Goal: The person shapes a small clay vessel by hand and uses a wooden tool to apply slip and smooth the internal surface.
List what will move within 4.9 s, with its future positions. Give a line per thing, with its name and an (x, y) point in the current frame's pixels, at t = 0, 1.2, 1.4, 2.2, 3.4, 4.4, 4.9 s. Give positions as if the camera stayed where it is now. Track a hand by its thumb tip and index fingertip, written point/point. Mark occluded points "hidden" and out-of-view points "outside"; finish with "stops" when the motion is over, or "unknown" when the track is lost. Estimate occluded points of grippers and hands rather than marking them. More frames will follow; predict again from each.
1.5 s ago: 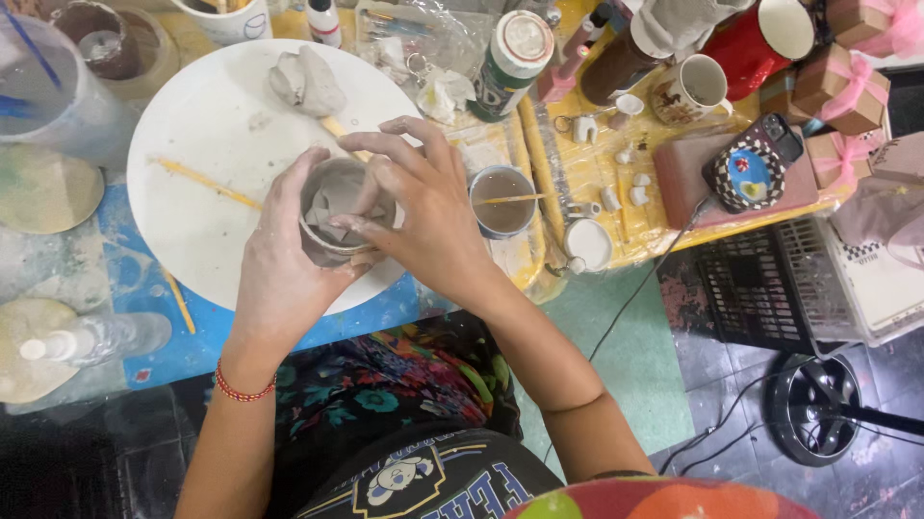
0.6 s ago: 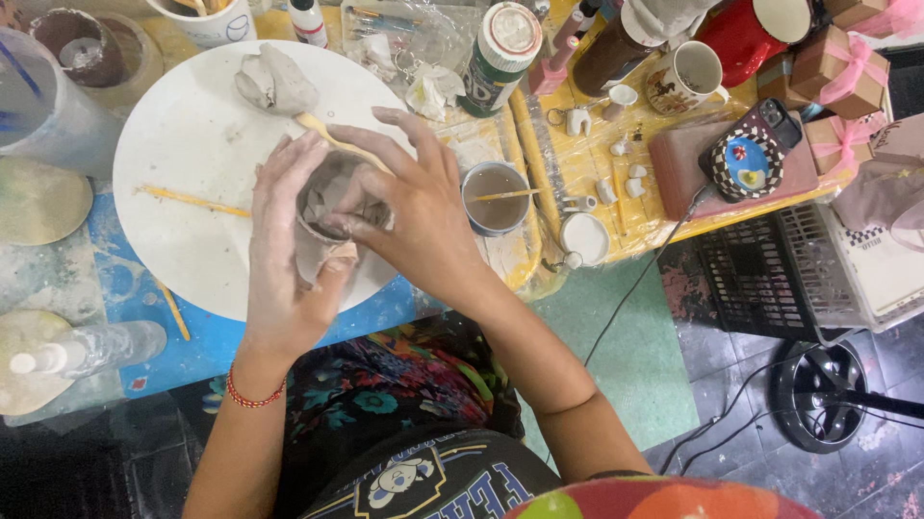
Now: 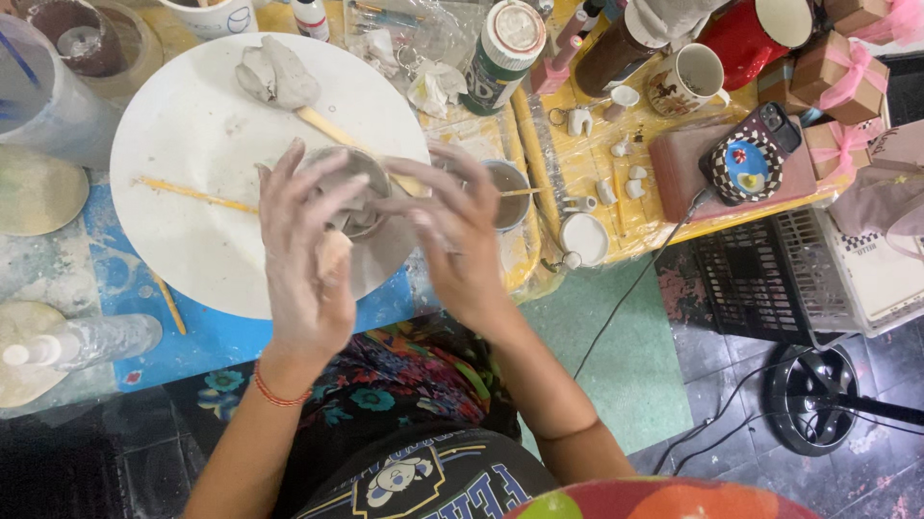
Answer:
small white clay cylinder: (605, 190) (589, 218) (515, 240) (467, 250) (613, 212) stops
small rounded white clay piece: (634, 189) (634, 189) (634, 189) (634, 189) (639, 197) (507, 257) (634, 221)
left hand: (344, 246)/(359, 182) (535, 255)/(542, 196) (506, 257)/(516, 212) (438, 277)/(433, 237) (562, 257)/(613, 206) (486, 282)/(503, 242) (600, 291)/(606, 249)
right hand: (407, 206)/(378, 204) (586, 235)/(609, 215) (520, 253)/(536, 221) (478, 264)/(485, 239) (628, 206)/(650, 196) (511, 273)/(531, 246) (630, 225)/(641, 221)

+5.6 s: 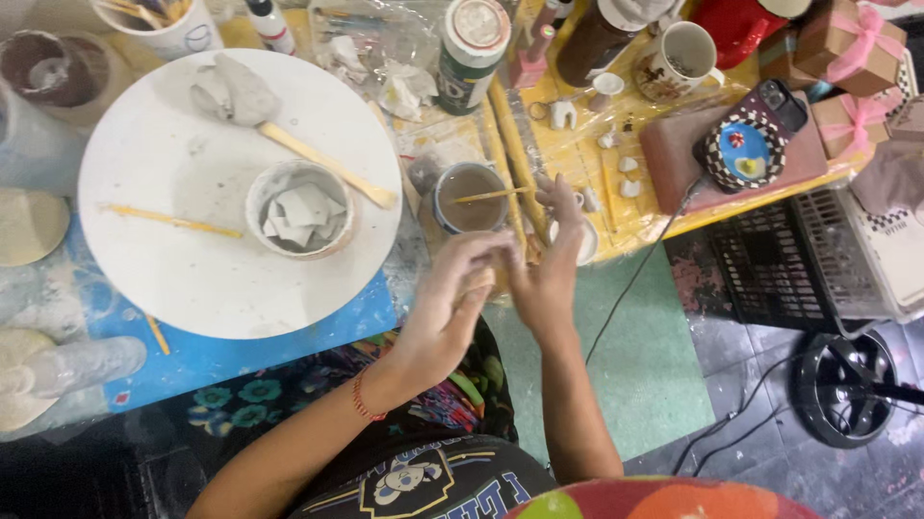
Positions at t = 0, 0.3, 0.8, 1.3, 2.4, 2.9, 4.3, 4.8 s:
small cup of clay scraps: (300, 209) (300, 209) (300, 209) (283, 224) (274, 225) (275, 227) (266, 226) (261, 231)
blue and white water cup: (471, 199) (471, 203) (465, 208) (315, 206) (246, 199) (248, 191) (252, 201) (241, 208)
thin yellow paintbrush: (491, 195) (481, 197) (476, 195) (341, 183) (289, 157) (295, 146) (308, 150) (297, 157)
left hand: (490, 275)/(507, 238) (419, 294)/(450, 265) (298, 304)/(256, 240) (352, 267)/(220, 198) (347, 257)/(225, 189) (345, 260)/(224, 190) (341, 257)/(203, 183) (343, 255)/(201, 180)
right hand: (501, 235)/(564, 185) (452, 235)/(510, 181) (444, 244)/(508, 167) (348, 249)/(340, 141) (327, 235)/(253, 143) (321, 239)/(274, 131) (326, 245)/(282, 135) (333, 242)/(257, 143)

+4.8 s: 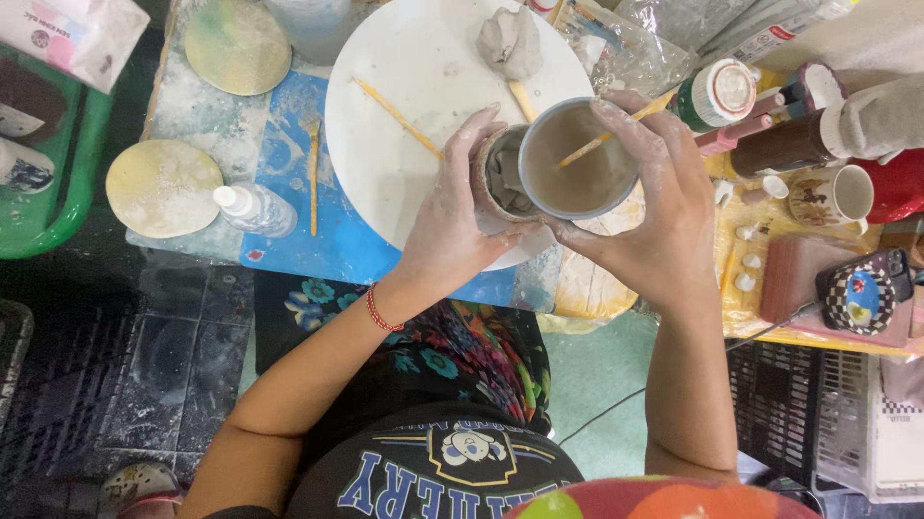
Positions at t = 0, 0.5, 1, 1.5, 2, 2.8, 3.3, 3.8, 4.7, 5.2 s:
small cup of clay scraps: (504, 176) (503, 176) (502, 176) (504, 176) (531, 200) (559, 319) (562, 336) (521, 223) (555, 341) (540, 309)
blue and white water cup: (579, 159) (573, 163) (572, 163) (577, 159) (631, 165) (615, 261) (608, 258) stops
thin yellow paintbrush: (606, 136) (603, 138) (600, 140) (609, 134) (633, 153) (622, 255) (629, 251) stops
flat wooden sculpting tool: (523, 101) (523, 101) (523, 101) (523, 101) (523, 101) (523, 101) (523, 101) (523, 101) (552, 155) (616, 322)
left hand: (537, 229)/(488, 109) (540, 228)/(488, 109) (539, 228)/(491, 109) (541, 232)/(493, 106) (544, 252)/(518, 136) (541, 365)/(571, 279) (543, 387)/(569, 285) (525, 274)/(511, 170) (543, 394)/(572, 300) (533, 355)/(546, 269)
right hand: (554, 215)/(601, 110) (558, 225)/(591, 118) (554, 222)/(588, 120) (548, 220)/(602, 113) (580, 219)/(668, 136) (579, 295)/(646, 244) (656, 254)/(682, 227) (554, 142)/(576, 104) (559, 185)/(576, 164) (636, 318)/(630, 311)

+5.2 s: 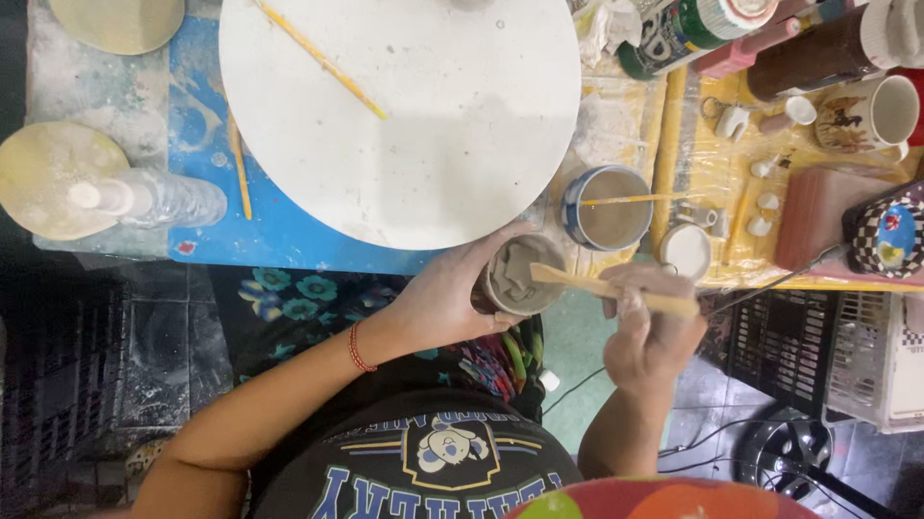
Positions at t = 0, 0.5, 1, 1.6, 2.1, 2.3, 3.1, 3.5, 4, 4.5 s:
flat wooden sculpting tool: (612, 290) (567, 287) (564, 273) (551, 272) (550, 277) (556, 277) (548, 283) (549, 280) (551, 281) (556, 292)
right hand: (637, 282)/(631, 273) (566, 288)/(571, 281) (565, 277)/(568, 268) (552, 271)/(553, 267) (546, 271)/(548, 265) (553, 279)/(554, 267) (543, 289)/(546, 272) (548, 272)/(550, 271) (545, 282)/(553, 277) (551, 299)/(551, 282)

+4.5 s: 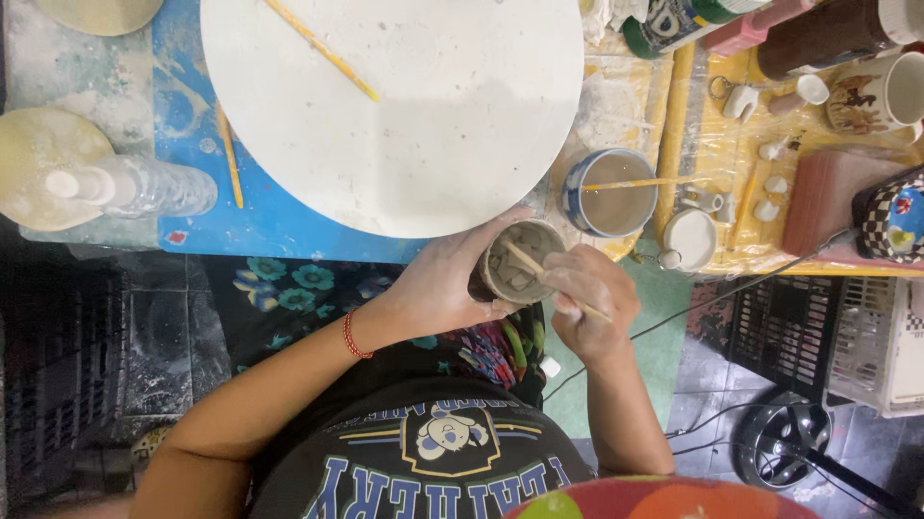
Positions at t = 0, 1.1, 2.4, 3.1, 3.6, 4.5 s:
flat wooden sculpting tool: (557, 283) (589, 281) (562, 293) (590, 306) (575, 309) (572, 282)
left hand: (512, 313)/(527, 209) (514, 311)/(527, 210) (517, 311)/(529, 209) (514, 314)/(527, 215) (507, 314)/(537, 233) (520, 307)/(524, 207)
right hand: (552, 290)/(552, 272) (598, 281)/(597, 273) (566, 296)/(568, 294) (602, 327)/(586, 301) (577, 323)/(573, 297) (582, 287)/(567, 271)

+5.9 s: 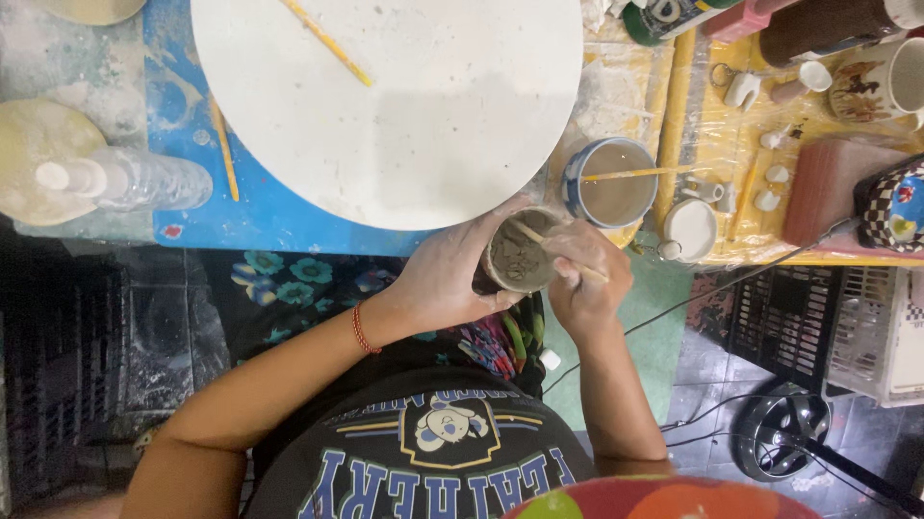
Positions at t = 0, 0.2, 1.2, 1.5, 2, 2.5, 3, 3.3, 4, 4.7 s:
flat wooden sculpting tool: (560, 251) (560, 255) (580, 263) (583, 266) (580, 267) (573, 278) (562, 278) (563, 288) (572, 293) (565, 310)
right hand: (555, 252)/(566, 253) (555, 256)/(556, 249) (579, 275)/(581, 252) (584, 267)/(582, 254) (591, 257)/(586, 260) (574, 267)/(564, 271) (566, 274)/(559, 271) (563, 285)/(563, 275) (559, 295)/(556, 289) (562, 335)/(553, 302)

